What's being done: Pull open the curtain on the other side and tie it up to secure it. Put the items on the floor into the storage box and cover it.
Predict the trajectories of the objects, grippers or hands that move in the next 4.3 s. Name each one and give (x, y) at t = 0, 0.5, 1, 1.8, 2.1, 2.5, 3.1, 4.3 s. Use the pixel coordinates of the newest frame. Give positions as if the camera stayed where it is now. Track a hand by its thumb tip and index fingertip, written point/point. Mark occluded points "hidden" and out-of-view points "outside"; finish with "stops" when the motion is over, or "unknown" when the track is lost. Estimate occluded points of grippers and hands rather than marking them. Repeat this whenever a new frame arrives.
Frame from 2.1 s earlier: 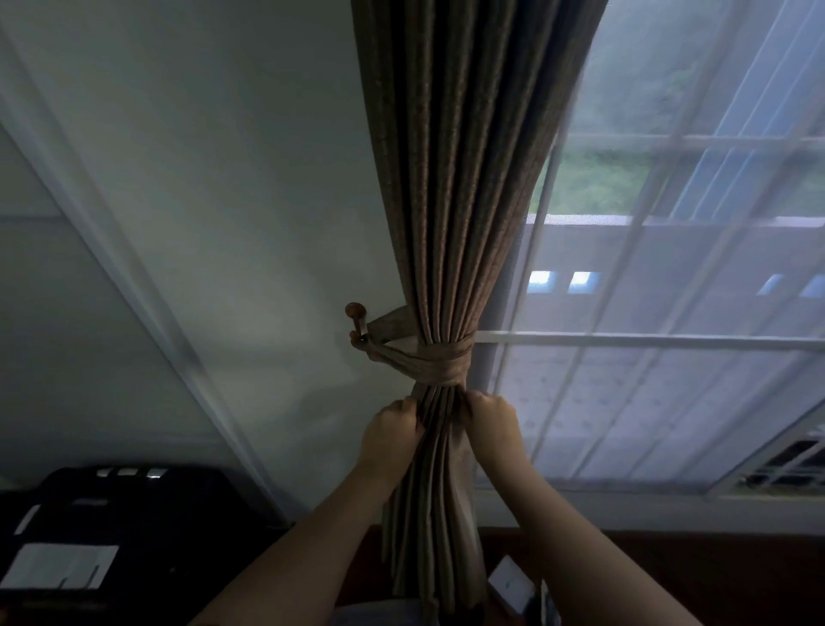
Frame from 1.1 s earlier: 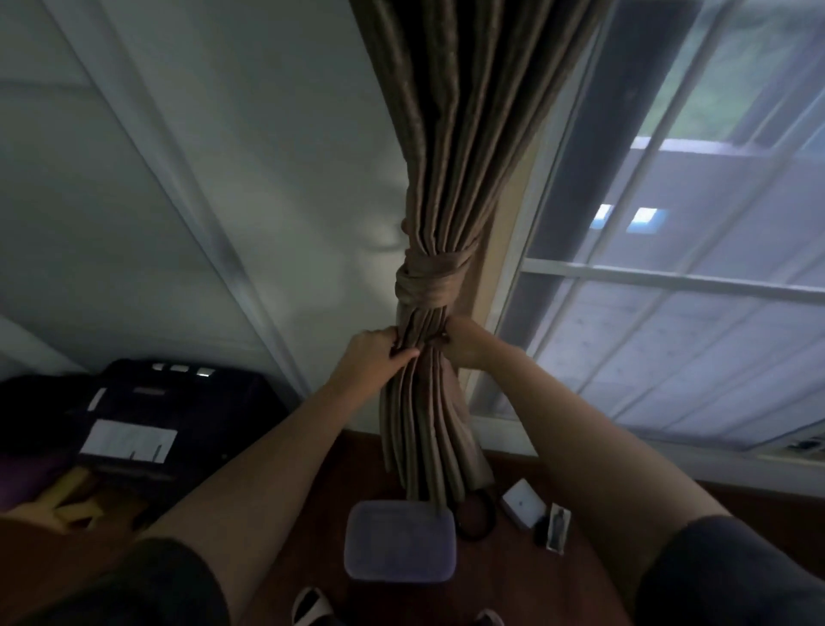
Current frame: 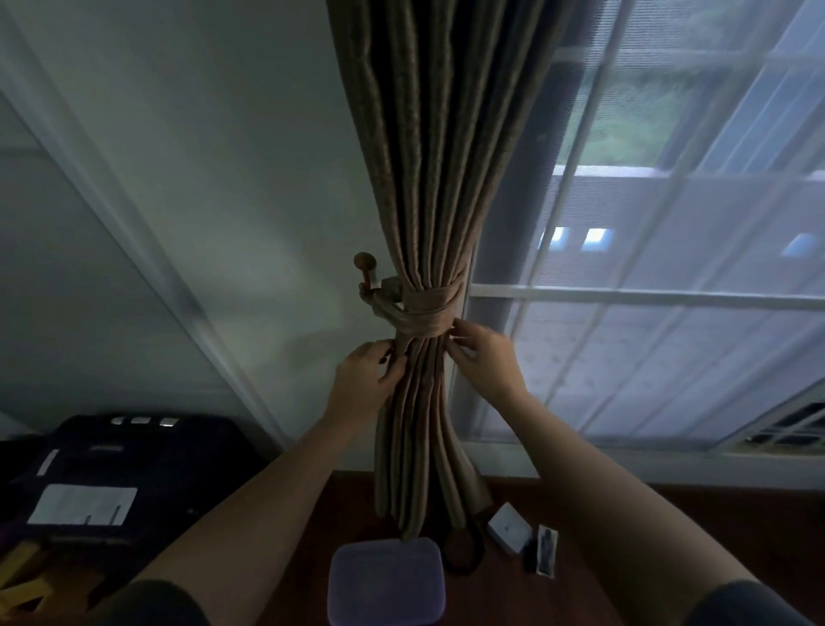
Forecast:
brown pleated curtain: (429, 271) (436, 272) (425, 278) (371, 390) stops
purple plastic storage box: (387, 585) (387, 585) (387, 585) (387, 585) (387, 585) (387, 585) outside outside
translucent purple lid: (387, 583) (387, 583) (387, 583) (387, 583) (387, 583) (387, 583) outside outside
left hand: (401, 355)/(395, 350) (395, 395)/(397, 387) (405, 403)/(396, 397) (414, 597)/(394, 575) (395, 616)/(371, 601) (370, 597)/(351, 595) (368, 612)/(349, 603) (484, 608)/(470, 604)
right hand: (447, 341)/(445, 325) (456, 341)/(463, 350) (469, 384)/(471, 381) (505, 588)/(511, 579) (474, 609)/(486, 580) (439, 594)/(453, 565) (459, 621)/(471, 585) outside

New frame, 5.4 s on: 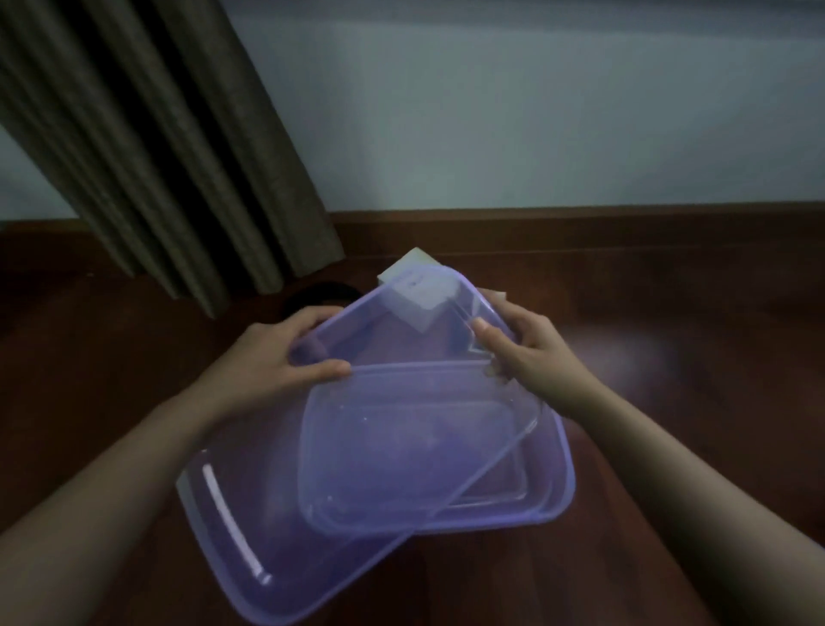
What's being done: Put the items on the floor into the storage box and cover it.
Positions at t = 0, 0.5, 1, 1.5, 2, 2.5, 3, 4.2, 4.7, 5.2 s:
translucent purple lid: (355, 445) (127, 536) (204, 499) (217, 502) stops
coiled black belt: (320, 299) (320, 299) (320, 299) (320, 299) (325, 323) (315, 328) (451, 432) (480, 438) stops
small white cardboard box: (416, 287) (416, 287) (416, 287) (416, 287) (416, 287) (416, 287) (416, 287) (417, 287) (387, 402) (376, 422)
left hand: (357, 367)/(350, 309) (98, 484)/(84, 467) (153, 471)/(130, 480) (242, 356)/(225, 357) (304, 325)/(274, 307) (291, 349)/(291, 347) (419, 398)/(417, 380) (436, 308)/(414, 277) (363, 440)/(395, 383) (343, 487)/(375, 412)
right hand: (473, 320)/(462, 287) (377, 382)/(382, 350) (376, 385)/(382, 350) (438, 366)/(453, 332) (507, 376)/(506, 363) (521, 381)/(509, 371) (518, 369)/(502, 363) (518, 371)/(505, 370) stops

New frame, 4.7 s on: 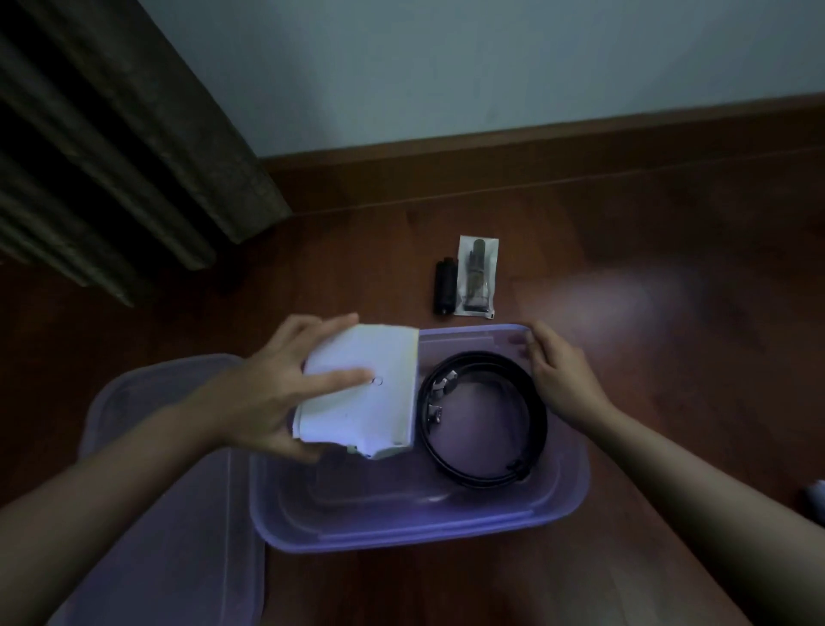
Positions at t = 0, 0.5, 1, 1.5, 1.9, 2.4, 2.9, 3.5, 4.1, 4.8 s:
small white cardboard box: (361, 390) (355, 409) stops
small black cylinder case: (445, 287) (445, 287) (445, 287) (478, 273) (503, 442) (484, 443) stops
nail clipper in plastic packet: (477, 276) (477, 276) (477, 276) (477, 276) (477, 276) (477, 276) (477, 282) (454, 233) (447, 360) (464, 364)
left hand: (332, 442)/(367, 367) (320, 492)/(352, 399) (450, 293)/(443, 275) (481, 295)/(472, 266) (480, 451)/(481, 426) (482, 265)/(461, 279) (454, 290)/(445, 285) (424, 241)/(429, 232) (440, 357)/(453, 331) (428, 382)/(442, 352)
right hand: (525, 336)/(509, 328) (525, 336)/(510, 326) (524, 336)/(506, 328) (526, 337)/(509, 326) (527, 334)/(508, 325) (525, 336)/(509, 325) (524, 335)/(508, 325) (525, 336)/(507, 327) (528, 330)/(526, 313) (491, 354)/(503, 351)

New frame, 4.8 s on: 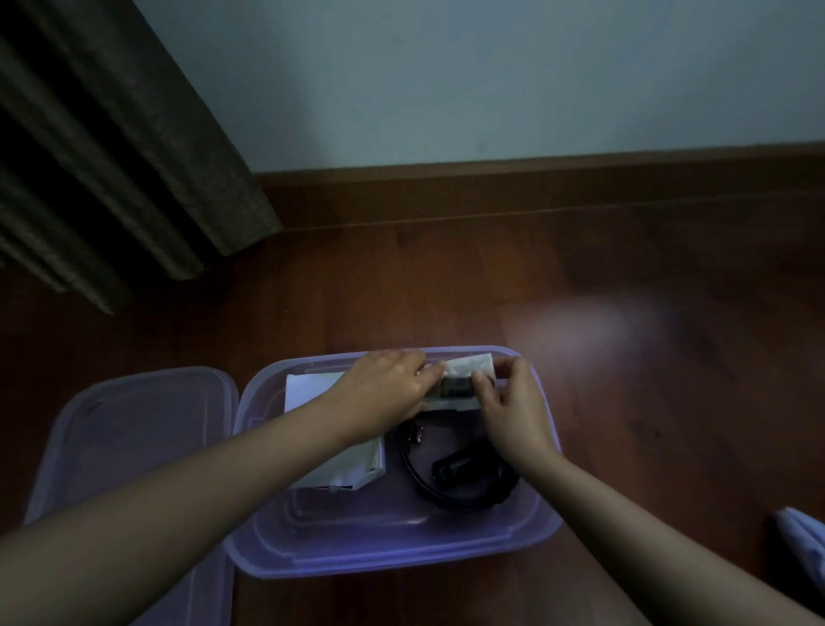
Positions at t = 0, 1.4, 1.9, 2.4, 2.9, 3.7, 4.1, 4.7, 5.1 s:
purple plastic storage box: (392, 462) (392, 462) (392, 462) (392, 462) (392, 462) (392, 462) (392, 462) (392, 462) (383, 476)
translucent purple lid: (129, 484) (129, 484) (108, 555) (12, 569) outside (375, 469) (367, 478) (377, 475) (378, 478)
nail clipper in plastic packet: (449, 383) (422, 401) stops
left hand: (412, 401)/(427, 371) (260, 405)/(239, 344) (46, 521)/(6, 545) outside outside (399, 355)/(397, 328) (397, 366)/(392, 334) (249, 354)/(230, 359) (238, 404)/(230, 400)
right hand: (475, 374)/(487, 372) (365, 380)/(370, 350) (124, 536)/(143, 452) (15, 489)/(90, 389) (116, 327)/(168, 311) (528, 384)/(541, 378) (521, 394)/(528, 399) (520, 399)/(528, 390) (523, 410)/(534, 393)

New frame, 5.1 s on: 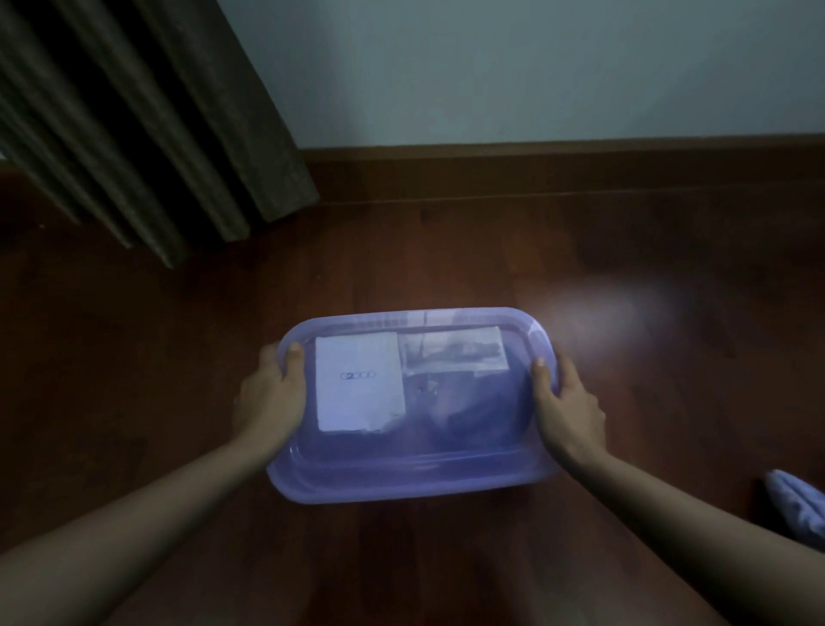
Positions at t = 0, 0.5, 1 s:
purple plastic storage box: (415, 408) (418, 406) (355, 375)
translucent purple lid: (415, 400) (418, 398) (354, 367)
left hand: (293, 341)/(282, 343) (289, 388)/(252, 396) (255, 414)/(260, 411)
right hand: (540, 359)/(550, 349) (540, 368)/(536, 371) (469, 347)/(478, 351)

